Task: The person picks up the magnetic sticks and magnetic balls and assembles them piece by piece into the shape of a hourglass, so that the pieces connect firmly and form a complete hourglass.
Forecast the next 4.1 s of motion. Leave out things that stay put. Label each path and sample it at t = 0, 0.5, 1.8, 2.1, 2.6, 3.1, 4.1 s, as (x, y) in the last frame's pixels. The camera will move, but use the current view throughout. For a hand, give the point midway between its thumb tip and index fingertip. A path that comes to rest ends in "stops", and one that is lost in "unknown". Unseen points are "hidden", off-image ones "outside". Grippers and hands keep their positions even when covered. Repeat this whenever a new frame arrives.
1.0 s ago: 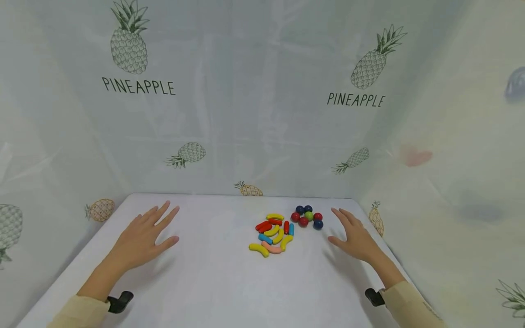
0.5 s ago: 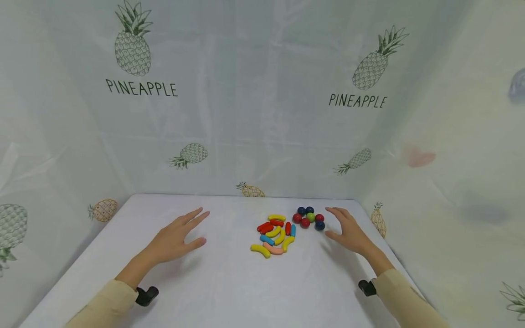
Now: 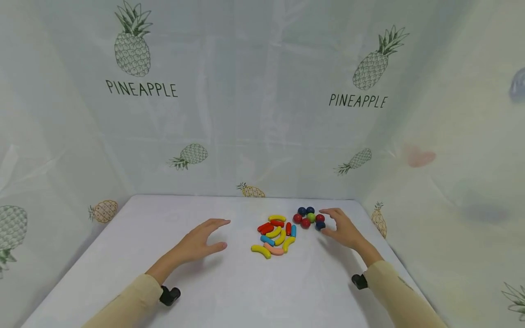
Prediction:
dark blue magnetic ball: (321, 226) (321, 226) (319, 225) (319, 227) (318, 230) (311, 233) (286, 251)
left hand: (228, 237) (247, 243) (264, 256) (264, 256) stops
right hand: (325, 223) (321, 224) (320, 230) (321, 232) (320, 233) (312, 238) (285, 256)

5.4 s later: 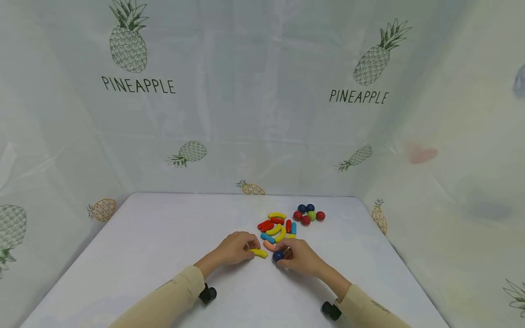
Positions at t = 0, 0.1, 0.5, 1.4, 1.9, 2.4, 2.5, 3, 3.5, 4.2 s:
yellow curved magnetic stick: (258, 252) (258, 252) (257, 252) (256, 254) (251, 255) (246, 256) (246, 257) (243, 262) (239, 265) (239, 265)
dark blue magnetic ball: (278, 256) (277, 256) (273, 256) (269, 255) (265, 253) (259, 251) (258, 250) (254, 248) (250, 248) (249, 249)
left hand: (258, 257) (257, 257) (257, 257) (256, 259) (254, 262) (250, 261) (250, 261) (247, 259) (248, 255) (248, 254)
right hand: (277, 261) (276, 261) (272, 262) (269, 260) (265, 257) (259, 255) (259, 254) (254, 252) (252, 252) (266, 245)

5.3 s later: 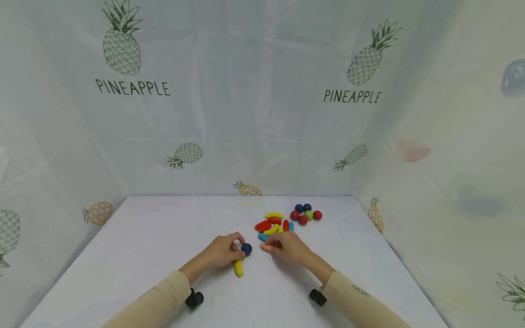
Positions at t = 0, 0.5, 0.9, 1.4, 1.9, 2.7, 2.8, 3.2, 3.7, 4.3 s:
dark blue magnetic ball: (246, 249) (246, 249) (246, 249) (246, 249) (246, 249) (241, 251) (240, 251) (236, 252) (234, 256) (232, 258)
pink curved magnetic stick: (269, 249) (269, 248) (266, 245) (262, 245) (259, 245) (255, 246) (254, 245) (249, 244) stops
right hand: (266, 250) (266, 250) (265, 248) (262, 249) (260, 248) (256, 249) (255, 249) (251, 247) stops

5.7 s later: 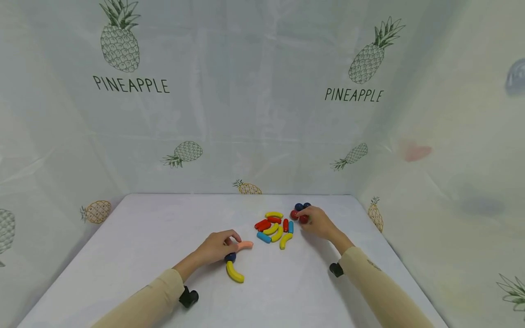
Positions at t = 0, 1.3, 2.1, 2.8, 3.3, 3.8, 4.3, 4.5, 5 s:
yellow curved magnetic stick: (233, 273) (233, 272) (233, 272) (233, 273) (239, 275) (244, 276) (249, 277) stops
dark blue magnetic ball: (231, 257) (229, 256) (229, 256) (229, 258) (229, 260) (231, 264) (233, 268) stops
pink curved magnetic stick: (244, 245) (242, 244) (241, 244) (241, 244) (238, 246) (236, 247) (233, 252) stops
red magnetic ball: (304, 219) (279, 234) (257, 244) (253, 244) (251, 243) (249, 242) (245, 242) stops
right hand: (302, 224) (279, 239) (255, 249) (252, 248) (252, 247) (250, 246) (247, 246) (246, 246) (258, 243)

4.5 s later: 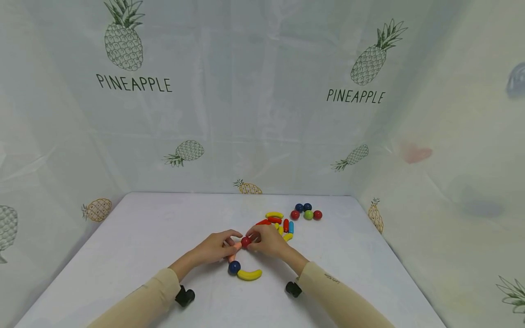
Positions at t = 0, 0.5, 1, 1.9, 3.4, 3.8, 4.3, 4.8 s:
yellow curved magnetic stick: (287, 237) (286, 238) (284, 239) (285, 244) (260, 241) (258, 240) stops
right hand: (247, 246) (259, 243) (284, 242) (284, 250) (258, 246) stops

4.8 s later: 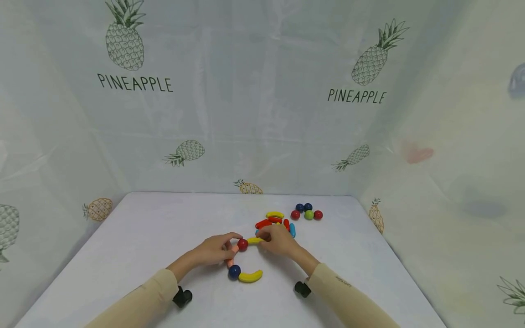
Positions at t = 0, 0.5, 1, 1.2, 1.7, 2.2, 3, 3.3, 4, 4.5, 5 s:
pink curved magnetic stick: (231, 255) (227, 264) stops
red magnetic ball: (243, 244) (236, 250) (233, 252) stops
yellow curved magnetic stick: (256, 241) (249, 241) stops
red magnetic ball: (295, 214) (295, 214) (295, 214) (295, 214) (295, 214) (295, 214) (295, 215) (296, 215) (298, 218) (293, 218) (279, 228)
right hand: (257, 244) (251, 245) (248, 246) (248, 246) (248, 246) (264, 238) (294, 219) (295, 220) (297, 223) (292, 221) (278, 233)

